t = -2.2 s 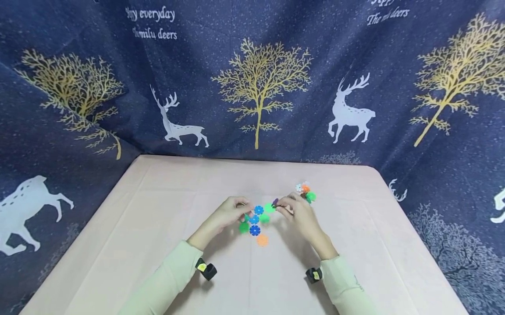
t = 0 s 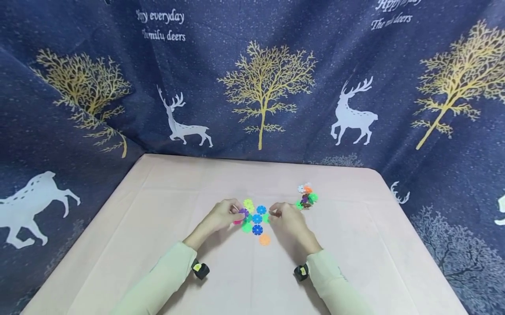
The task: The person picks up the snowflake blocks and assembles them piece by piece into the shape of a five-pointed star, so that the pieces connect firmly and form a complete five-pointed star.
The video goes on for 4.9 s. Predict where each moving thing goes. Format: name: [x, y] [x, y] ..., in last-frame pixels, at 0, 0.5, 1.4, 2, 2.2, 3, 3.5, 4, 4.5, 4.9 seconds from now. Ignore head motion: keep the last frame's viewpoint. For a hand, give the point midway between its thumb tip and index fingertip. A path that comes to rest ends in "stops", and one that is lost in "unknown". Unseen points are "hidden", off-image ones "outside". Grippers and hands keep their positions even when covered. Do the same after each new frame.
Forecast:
purple snowflake block: [244, 213] [250, 217] [257, 219] [260, 219] [260, 220] [255, 224] [250, 220] [252, 221] [256, 220] [257, 221]
green snowflake block: [267, 218] [266, 219] [268, 219] [268, 217] [270, 217] [262, 216] [254, 212] [256, 213] [260, 214] [262, 215]
orange snowflake block: [264, 239] [264, 239] [264, 239] [264, 239] [264, 239] [264, 239] [264, 239] [267, 238] [270, 231] [268, 224]
left hand: [242, 215] [249, 219] [256, 221] [259, 219] [260, 220] [256, 224] [249, 224] [252, 224] [256, 225] [257, 224]
right hand: [269, 215] [266, 222] [269, 224] [269, 223] [269, 223] [261, 219] [262, 238] [267, 240] [272, 233] [271, 228]

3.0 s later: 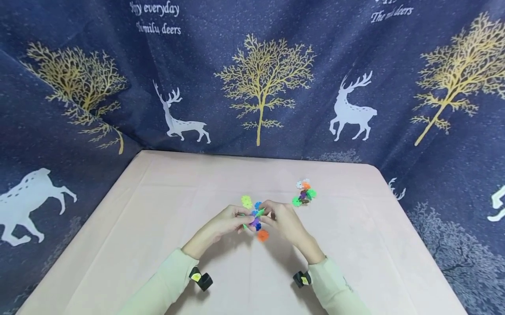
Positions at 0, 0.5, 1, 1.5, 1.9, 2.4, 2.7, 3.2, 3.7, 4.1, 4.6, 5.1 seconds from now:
purple snowflake block: [252, 220] [247, 217] [250, 218] [254, 217] [255, 218] [259, 220] [261, 222] [264, 221] [268, 216] [288, 202] [306, 199] [314, 207]
green snowflake block: [260, 213] [251, 209] [254, 210] [258, 211] [260, 211] [264, 212] [266, 213] [268, 213] [272, 208] [296, 199] [314, 196] [323, 204]
orange snowflake block: [263, 235] [263, 235] [264, 234] [268, 228] [266, 221] [269, 219] [268, 219] [271, 218] [274, 213] [296, 204] [315, 201] [322, 208]
left hand: [254, 221] [247, 221] [250, 221] [253, 221] [255, 221] [259, 222] [261, 223] [263, 222] [265, 217] [255, 207] [245, 196] [247, 201]
right hand: [258, 216] [260, 235] [265, 237] [270, 229] [268, 225] [269, 223] [269, 224] [268, 223] [274, 216] [294, 207] [317, 205] [325, 210]

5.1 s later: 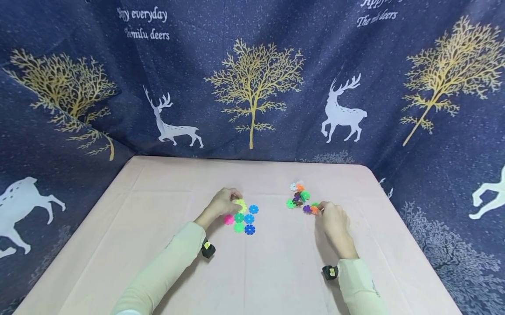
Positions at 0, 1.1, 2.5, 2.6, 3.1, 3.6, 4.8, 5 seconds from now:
right hand: [319, 211] [275, 203] [255, 213] [254, 212] [252, 210] [254, 207] [250, 220] [248, 231]

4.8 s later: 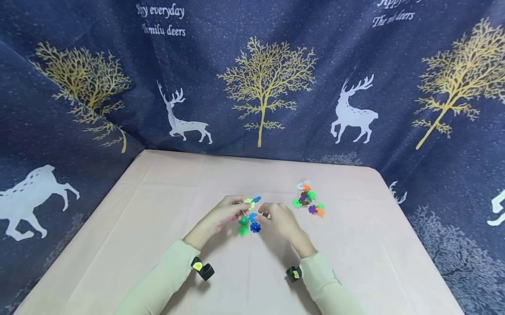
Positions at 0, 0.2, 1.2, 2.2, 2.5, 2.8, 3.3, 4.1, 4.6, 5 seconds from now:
yellow snowflake block: [251, 204] [251, 205] [255, 206] [253, 208] [254, 208] [257, 205] [263, 206] [243, 209] [240, 213] [239, 216]
blue snowflake block: [256, 199] [257, 199] [260, 200] [259, 201] [261, 201] [262, 198] [268, 199] [248, 202] [246, 208] [246, 210]
dark blue snowflake block: [255, 227] [255, 227] [255, 228] [262, 207] [262, 207] [264, 204] [271, 204] [250, 208] [248, 215] [248, 217]
left hand: [249, 208] [249, 208] [253, 210] [251, 211] [253, 212] [256, 209] [263, 209] [240, 213] [238, 217] [239, 219]
right hand: [257, 216] [255, 228] [257, 229] [264, 209] [264, 209] [264, 205] [271, 207] [253, 217] [255, 222] [258, 227]

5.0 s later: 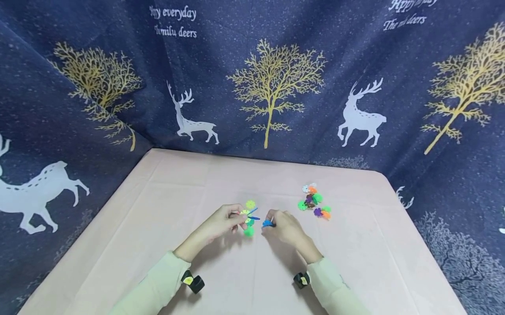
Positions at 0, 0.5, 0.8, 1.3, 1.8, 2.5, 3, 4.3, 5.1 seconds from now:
purple snowflake block: [318, 212] [318, 212] [318, 212] [318, 212] [318, 212] [318, 212] hidden [303, 206] [280, 200]
green snowflake block: [327, 209] [327, 209] [327, 209] [327, 209] [327, 209] [327, 209] hidden hidden [277, 212]
orange snowflake block: [326, 214] [326, 214] [326, 214] [326, 214] [326, 214] [326, 214] hidden hidden [270, 208]
yellow snowflake block: [245, 216] [248, 219] [250, 220] [253, 220] [258, 219] [257, 218] [254, 220] [253, 224] hidden
blue snowflake block: [252, 211] [256, 215] [257, 216] [260, 217] [265, 216] hidden hidden hidden hidden
dark blue snowflake block: [254, 218] [258, 222] [259, 224] [262, 224] [268, 223] [268, 227] [264, 225] [263, 222] [253, 223]
light blue snowflake block: [267, 223] [271, 214] [271, 211] [270, 213] [275, 212] [274, 215] [271, 215] [267, 211] [262, 216]
left hand: [245, 220] [247, 224] [249, 224] [252, 224] [259, 223] [268, 220] [263, 219] [262, 215] [260, 214]
right hand: [264, 228] [270, 219] [270, 214] [269, 214] [274, 216] [276, 214] [312, 204] [301, 211] [274, 203]

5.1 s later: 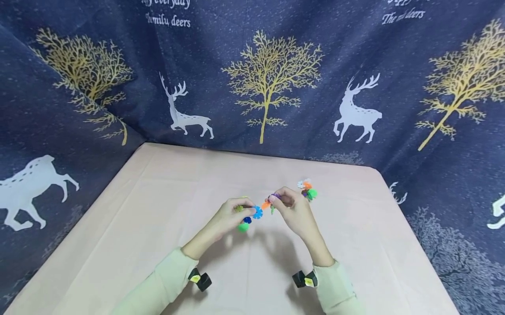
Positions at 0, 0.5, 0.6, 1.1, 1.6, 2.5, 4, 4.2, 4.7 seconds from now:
purple snowflake block: [275, 197] [273, 196] [273, 196] [272, 197] [257, 201] [236, 202] [241, 209] [243, 208] [253, 211]
green snowflake block: [272, 208] [270, 208] [270, 208] [269, 209] [263, 211] [242, 211] [252, 208] [254, 208] [264, 210]
orange snowflake block: [266, 205] [264, 204] [264, 204] [264, 204] [255, 207] [234, 209] hidden hidden hidden
yellow snowflake block: hidden hidden hidden hidden hidden [222, 232] [259, 233] [261, 233] [271, 235]
dark blue snowflake block: [248, 220] [249, 219] [249, 219] [250, 218] [244, 227] [230, 231] [264, 225] [267, 225] [276, 228]
light blue snowflake block: [257, 213] [258, 210] [258, 210] [260, 212] [253, 220] [237, 222] [257, 219] [259, 218] [269, 221]
yellow snowflake block: [246, 202] [246, 202] [246, 202] [246, 202] [246, 202] hidden [263, 196] [269, 200] [282, 208]
left hand: [255, 211] [256, 209] [257, 209] [258, 209] [257, 212] [240, 210] [253, 210] [255, 210] [264, 212]
right hand: [269, 199] [267, 199] [267, 199] [266, 200] [255, 200] [242, 195] [262, 203] [268, 207] [275, 211]

